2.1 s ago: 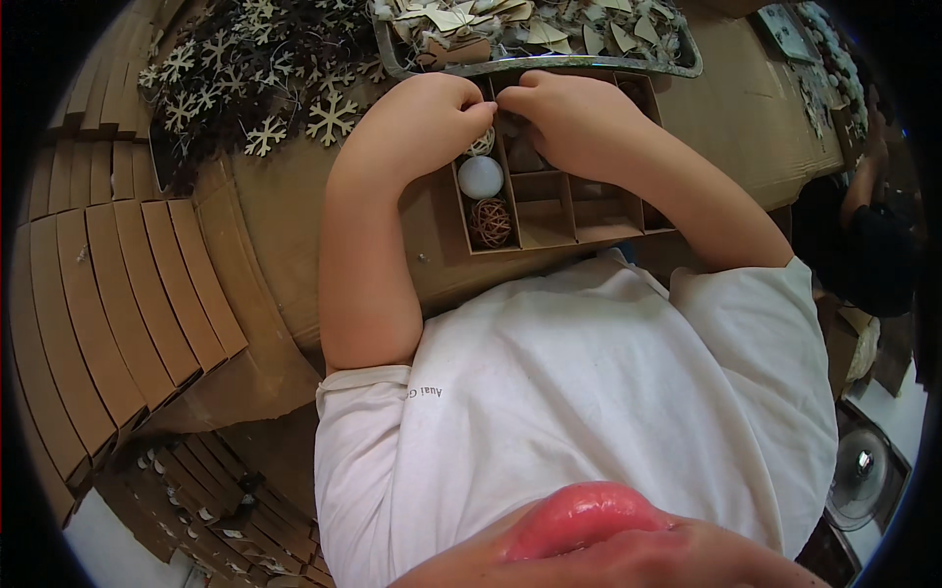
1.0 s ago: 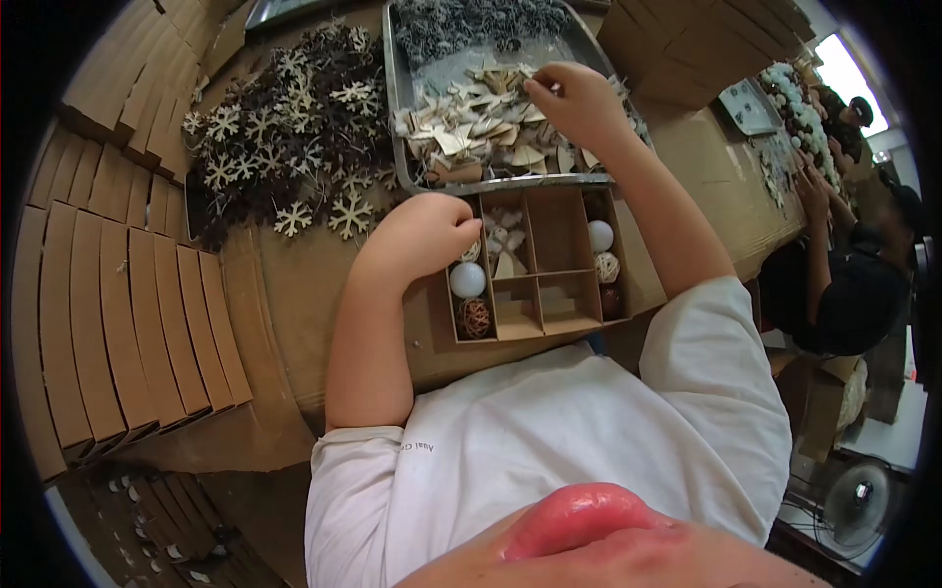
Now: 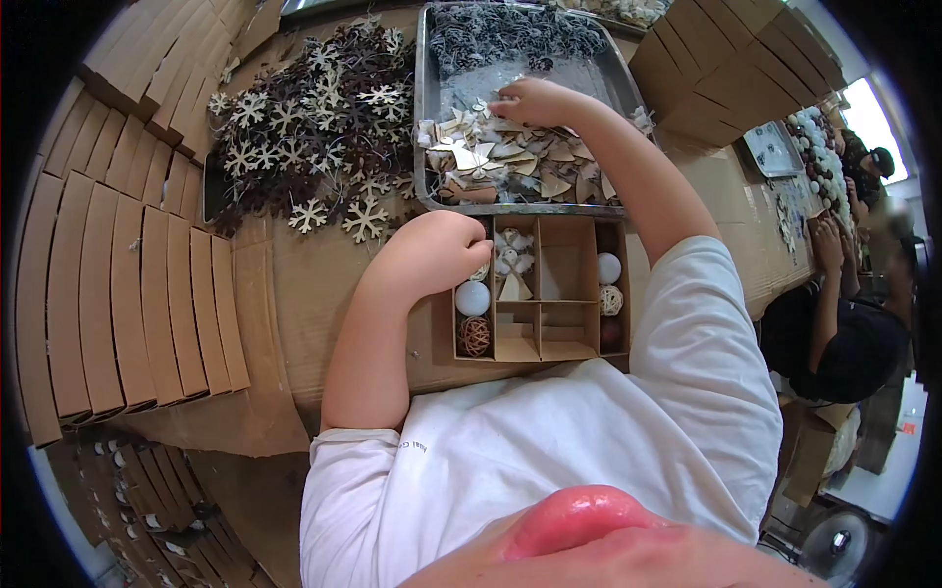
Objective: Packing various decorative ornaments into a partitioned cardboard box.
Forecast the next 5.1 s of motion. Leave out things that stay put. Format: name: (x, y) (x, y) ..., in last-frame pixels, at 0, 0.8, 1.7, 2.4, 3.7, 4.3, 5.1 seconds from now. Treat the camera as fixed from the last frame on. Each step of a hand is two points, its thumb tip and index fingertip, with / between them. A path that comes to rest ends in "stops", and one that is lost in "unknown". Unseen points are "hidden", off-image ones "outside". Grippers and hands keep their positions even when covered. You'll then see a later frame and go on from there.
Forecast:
left hand: (482, 248)/(468, 256) (484, 248)/(470, 256) (388, 286)/(396, 277) (385, 309)/(390, 301) (366, 304)/(371, 298) (362, 300)/(368, 293) (370, 290)/(376, 285)
right hand: (486, 107)/(502, 91) (512, 95)/(511, 84) (513, 27)/(525, 24) outside (493, 46)/(491, 27) outside outside

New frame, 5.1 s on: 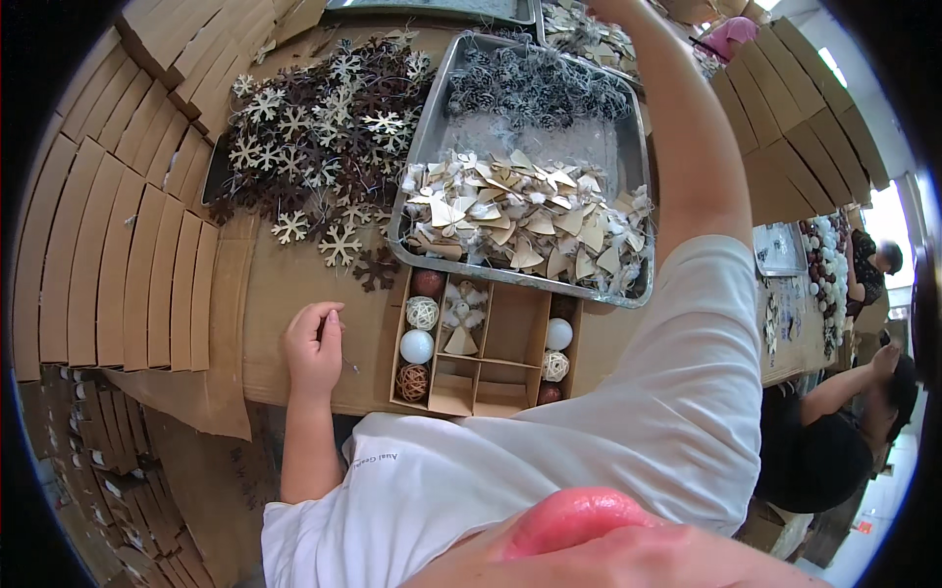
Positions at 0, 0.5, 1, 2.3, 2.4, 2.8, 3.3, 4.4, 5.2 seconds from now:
partitioned cardboard box: (486, 343) (486, 343) (486, 343) (486, 343) (486, 343) (483, 351) (567, 361) hidden hidden
left hand: (331, 313)/(337, 309) (329, 323)/(335, 319) (334, 322)/(340, 317) (334, 322)/(339, 318) (333, 321)/(338, 316) (379, 370)/(379, 348) (509, 393)/(506, 377) (517, 323)/(536, 325) (517, 321)/(539, 327)
right hand: (586, 11)/(584, 5) (508, 61)/(534, 51) (514, 64)/(531, 60) (483, 55)/(491, 50) (472, 56)/(482, 50) (495, 43)/(509, 38) (511, 50)/(521, 43) (488, 46)/(507, 44) (496, 7)/(509, 1)

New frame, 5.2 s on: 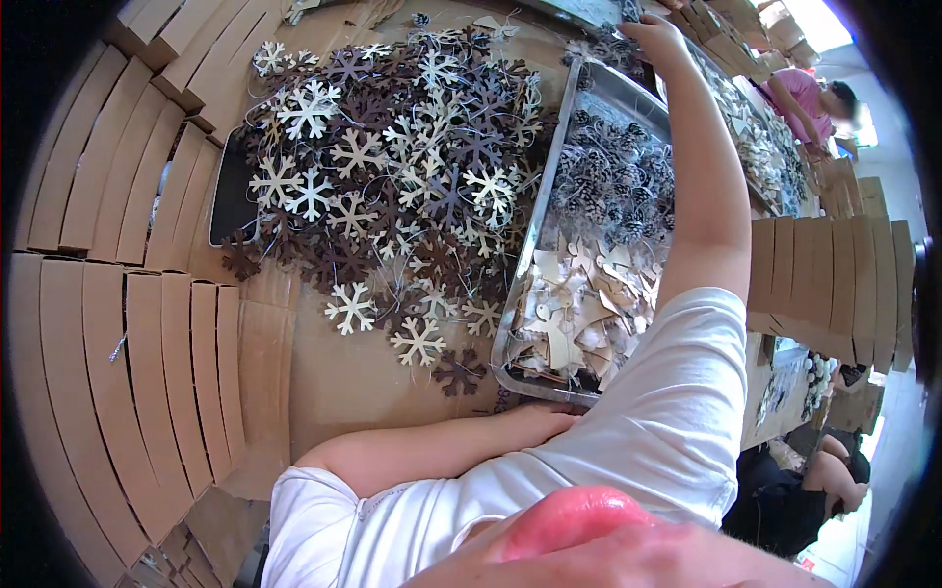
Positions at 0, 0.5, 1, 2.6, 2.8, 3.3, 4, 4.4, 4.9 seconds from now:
small frosted pinecone: hidden hidden hidden (643, 72) (650, 107) hidden hidden hidden hidden
right hand: (620, 25)/(630, 19) (664, 79)/(665, 76) (601, 64)/(608, 66) (639, 60)/(644, 49) (646, 91)/(644, 73) (557, 64)/(573, 55) (604, 170)/(610, 123) (593, 146)/(605, 105) (633, 207)/(637, 193)

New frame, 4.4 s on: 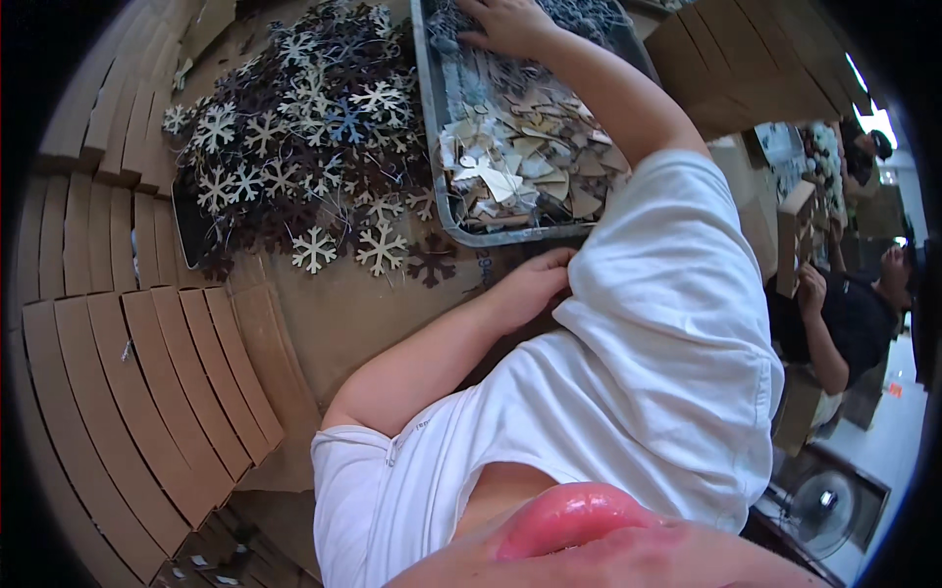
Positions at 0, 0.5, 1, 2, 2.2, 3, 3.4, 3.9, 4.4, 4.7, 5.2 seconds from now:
partitioned cardboard box: hidden (629, 264) (665, 288) (571, 309) stops
frosted pinecone ornament with string: hidden hidden hidden hidden hidden hidden hidden (672, 119) (630, 202) (602, 153) (493, 143)
left hand: (583, 268)/(597, 262) (579, 271)/(595, 270) (586, 337)/(613, 309) (471, 328)/(471, 321) (459, 325)/(461, 317) (447, 320)/(451, 317) (448, 317)/(452, 315) (523, 252)/(519, 216) (638, 175)/(656, 162) (542, 115)/(542, 107) (463, 82)/(461, 51)
right hand: (467, 34)/outside (534, 63)/(534, 52) (701, 138)/(698, 126) (606, 44)/(617, 27) (575, 20)/(588, 5) outside outside (669, 76)/(651, 60) (618, 185)/(613, 169) (625, 147)/(610, 136) (694, 57)/(679, 43)

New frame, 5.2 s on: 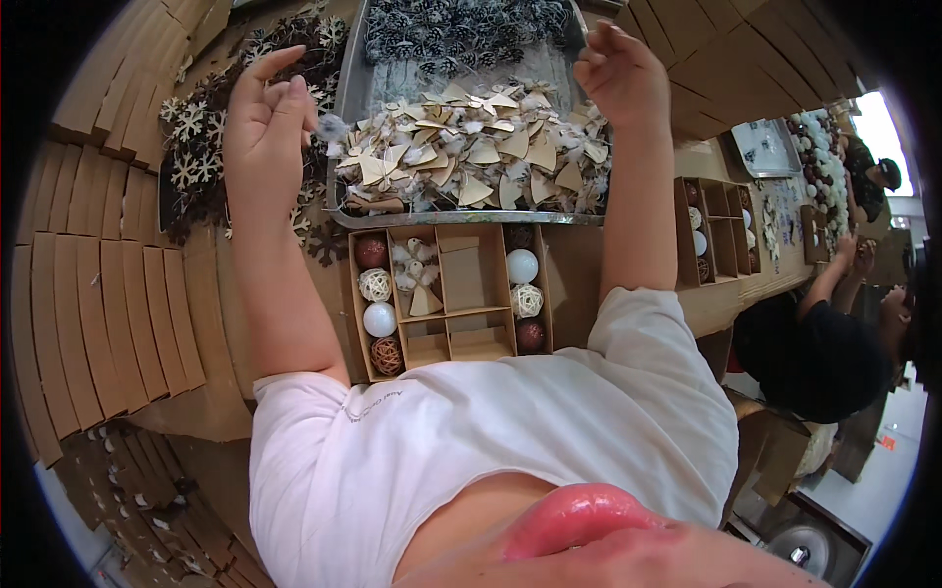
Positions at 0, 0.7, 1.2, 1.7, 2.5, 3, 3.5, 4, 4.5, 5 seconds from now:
frosted pinecone ornament with string: (331, 128) (286, 118) (251, 113) (258, 113) (252, 120) hidden hidden hidden hidden hidden
frosted pinecone ornament with string: hidden hidden hidden hidden (560, 60) (535, 59) (567, 54) (569, 74) (556, 77) (545, 80)
left hand: (297, 83)/(302, 58) (236, 100)/(232, 65) (259, 99)/(254, 55) (269, 98)/(266, 56) (274, 104)/(266, 59) (324, 106)/(310, 56) (334, 110)/(321, 55) (350, 124)/(340, 73) (360, 123)/(359, 75) (376, 134)/(375, 84)
right hand: (613, 33)/(594, 20) (535, 63)/(544, 54) (560, 20)/(564, 24) (567, 51)/(583, 63) (543, 39)/(548, 38) (549, 27)/(545, 25) (576, 36)/(570, 31) (562, 40)/(558, 38) (527, 81)/(527, 66) (551, 54)/(557, 50)

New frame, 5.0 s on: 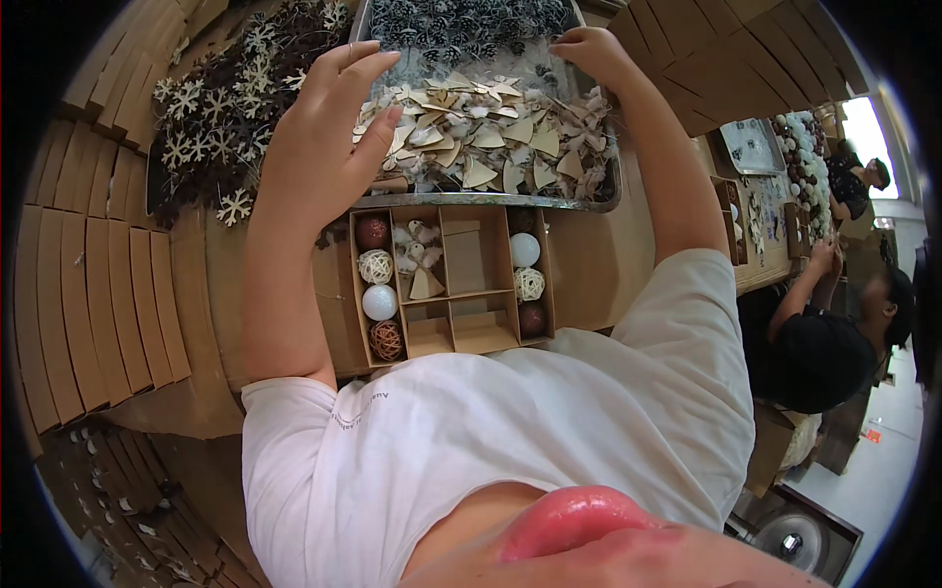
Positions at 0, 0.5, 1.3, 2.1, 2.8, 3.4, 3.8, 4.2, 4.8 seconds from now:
frosted pinecone ornament with string: (545, 73) (564, 50) (470, 125) hidden hidden hidden hidden hidden hidden
left hand: (394, 107)/(397, 58) (400, 111)/(409, 59) (458, 149)/(455, 108) (408, 108)/(400, 76) (426, 24)/outside outside outside outside (424, 40)/(416, 36)
right hand: (553, 49)/(558, 46) (577, 21)/(576, 20) (478, 95)/(473, 83) (603, 47)/(598, 29) (668, 56)/(662, 43) (719, 84)/(717, 68) (724, 82)/(721, 65) (719, 77)/(716, 60) unknown

